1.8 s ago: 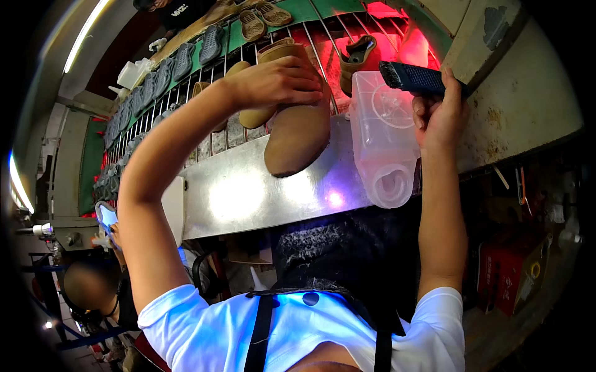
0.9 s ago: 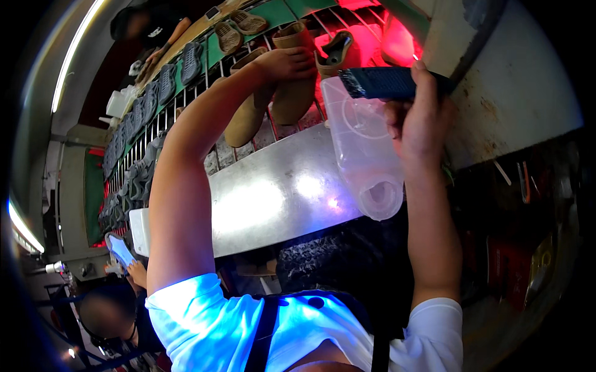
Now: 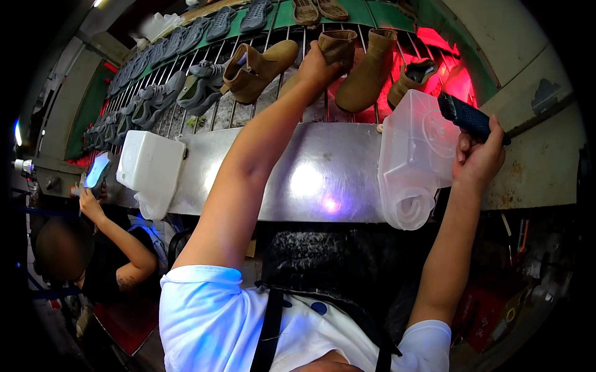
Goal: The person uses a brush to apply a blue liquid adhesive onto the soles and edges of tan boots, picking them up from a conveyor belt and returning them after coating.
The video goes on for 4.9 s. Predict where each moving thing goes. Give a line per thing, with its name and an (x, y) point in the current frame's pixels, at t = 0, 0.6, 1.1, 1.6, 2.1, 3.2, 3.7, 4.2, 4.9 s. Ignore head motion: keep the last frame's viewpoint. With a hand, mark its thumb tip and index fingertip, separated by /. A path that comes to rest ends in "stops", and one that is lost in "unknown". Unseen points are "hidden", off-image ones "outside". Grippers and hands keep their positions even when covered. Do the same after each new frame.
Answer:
tan suede boot: (326, 61) (339, 61) (331, 68) stops
blue adhesive brush: (468, 117) (461, 118) (457, 118) (450, 116) (453, 225) (412, 201) (415, 209) (414, 201) (414, 201)
left hand: (342, 66)/(319, 45) (327, 61)/(293, 36) (291, 141)/(292, 142) (285, 141)/(283, 143) (289, 133)/(289, 136) (298, 131)/(297, 139) (298, 131)/(296, 138) (290, 132)/(290, 140) (284, 132)/(284, 140)
right hand: (497, 117)/(476, 122) (477, 105)/(458, 119) (470, 101)/(450, 126) (463, 98)/(444, 122) (447, 227)/(458, 208) (423, 223)/(410, 217) (411, 212)/(427, 194) (453, 182)/(468, 164) (459, 187)/(467, 173)

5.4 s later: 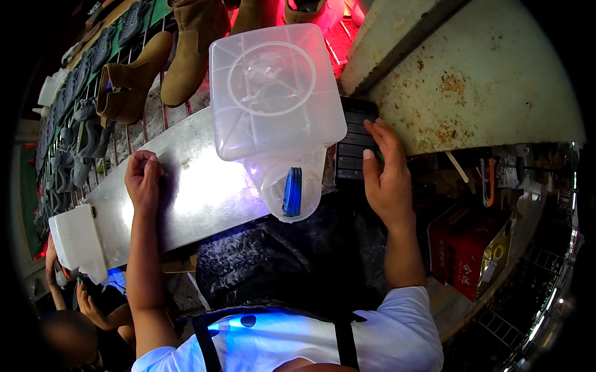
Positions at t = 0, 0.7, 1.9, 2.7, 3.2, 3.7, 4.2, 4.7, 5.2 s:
right hand: (367, 152)/(375, 127) (379, 165)/(388, 142) (390, 184)/(394, 170) (372, 177)/(370, 162) (370, 175)/(368, 158) (364, 173)/(362, 160) (371, 174)/(366, 161) (363, 174)/(361, 157) (366, 175)/(363, 161)

